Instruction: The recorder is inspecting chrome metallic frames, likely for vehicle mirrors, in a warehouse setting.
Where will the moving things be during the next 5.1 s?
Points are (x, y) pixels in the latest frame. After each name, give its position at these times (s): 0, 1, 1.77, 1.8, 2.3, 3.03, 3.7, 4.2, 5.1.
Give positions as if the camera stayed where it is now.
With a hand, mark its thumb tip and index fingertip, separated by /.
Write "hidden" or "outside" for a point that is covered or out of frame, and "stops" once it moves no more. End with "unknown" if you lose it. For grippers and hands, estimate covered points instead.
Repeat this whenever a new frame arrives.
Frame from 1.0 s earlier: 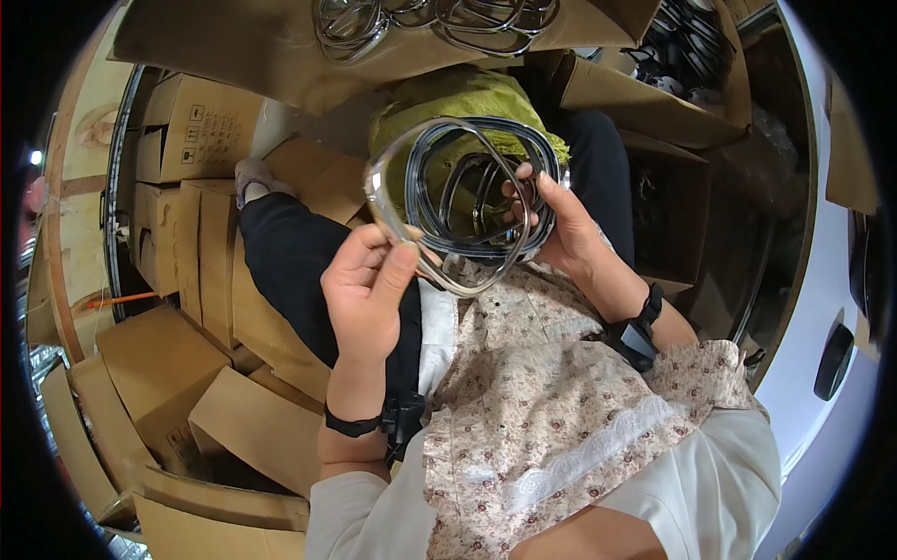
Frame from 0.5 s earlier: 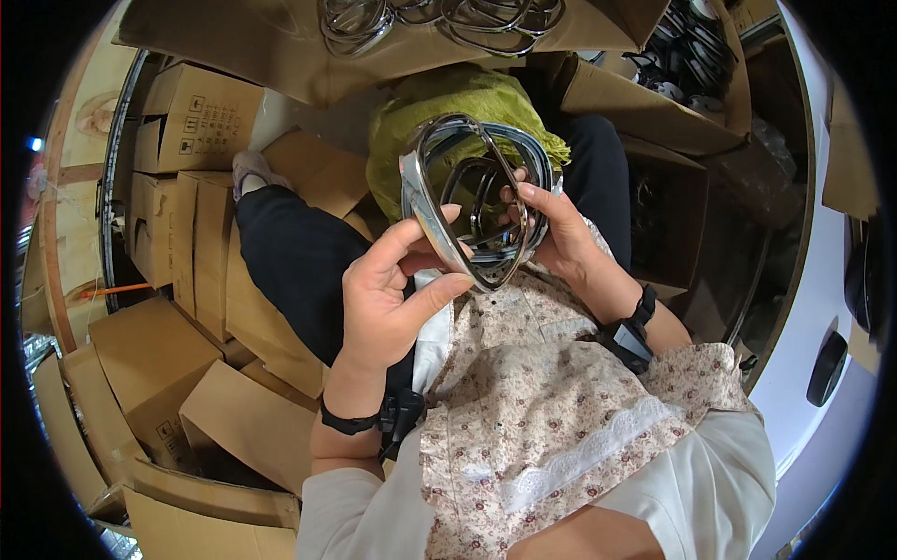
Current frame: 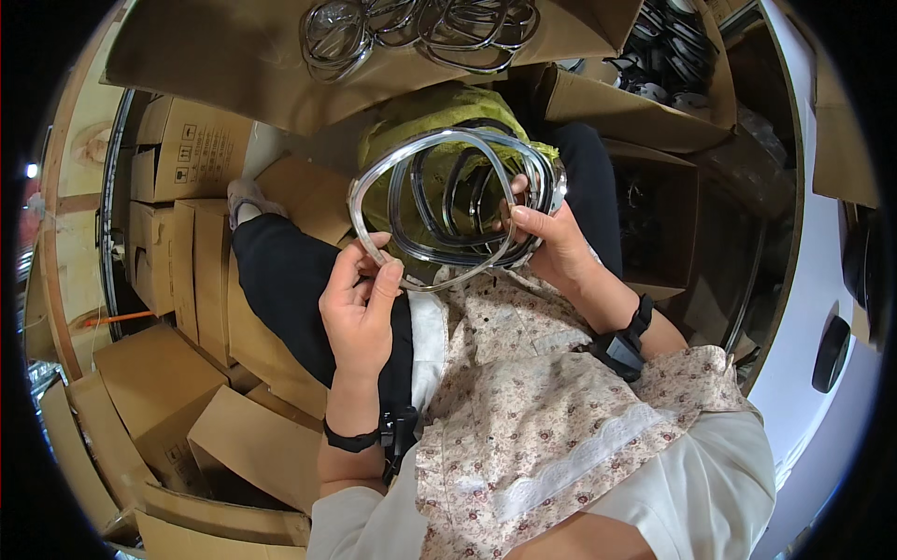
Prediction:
chrome rounded-square mirror frame: (432, 210) (473, 227) (462, 225) (461, 224) (453, 229) (440, 214) (433, 213) (422, 215) (404, 202)
bunch of chrome mirror frames: (479, 196) (486, 199) (488, 200) (487, 199) (482, 196) (489, 204) (498, 201) (515, 202) (527, 183)
left hand: (396, 264)/(386, 242) (394, 206)/(408, 196) (422, 316)/(432, 296) (420, 314)/(431, 292) (372, 263)/(371, 224) (356, 242)/(368, 219) (349, 250)/(359, 225) (339, 263)/(349, 239) (335, 261)/(338, 242)
right hand: (516, 210)/(518, 190) (528, 194)/(515, 192) (541, 180)/(522, 195) (539, 186)/(523, 197) (535, 193)/(518, 203) (531, 187)/(500, 184) (535, 193)/(513, 179) (529, 193)/(501, 169) (525, 205)/(503, 168)

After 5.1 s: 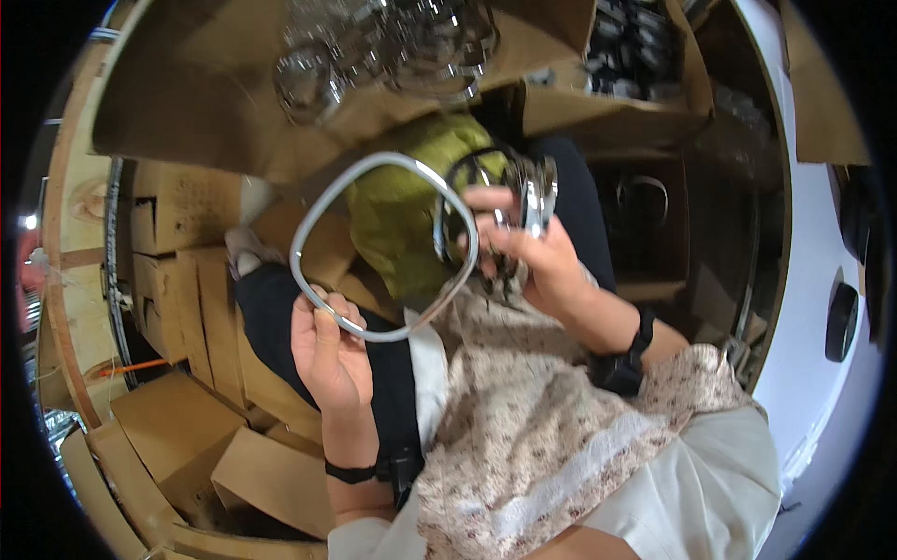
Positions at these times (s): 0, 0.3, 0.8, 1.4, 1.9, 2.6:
chrome rounded-square mirror frame: (384, 246) (299, 70) (326, 88) stops
chrome rounded-square mirror frame: hidden hidden (462, 237) (395, 325) (407, 319) (400, 277)
bunch of chrome mirror frames: (498, 213) (487, 221) (497, 237) (502, 237) (476, 233) (484, 266)
left hand: (325, 311)/(326, 292) (247, 115)/(255, 102) (402, 207)/(397, 191) (330, 279)/(332, 257) (310, 301)/(310, 257) (305, 292)/(305, 255)
right hand: (497, 236)/(474, 200) (506, 241)/(484, 213) (556, 194)/(524, 228) (462, 229)/(445, 231) (473, 262)/(451, 273) (487, 228)/(447, 246)

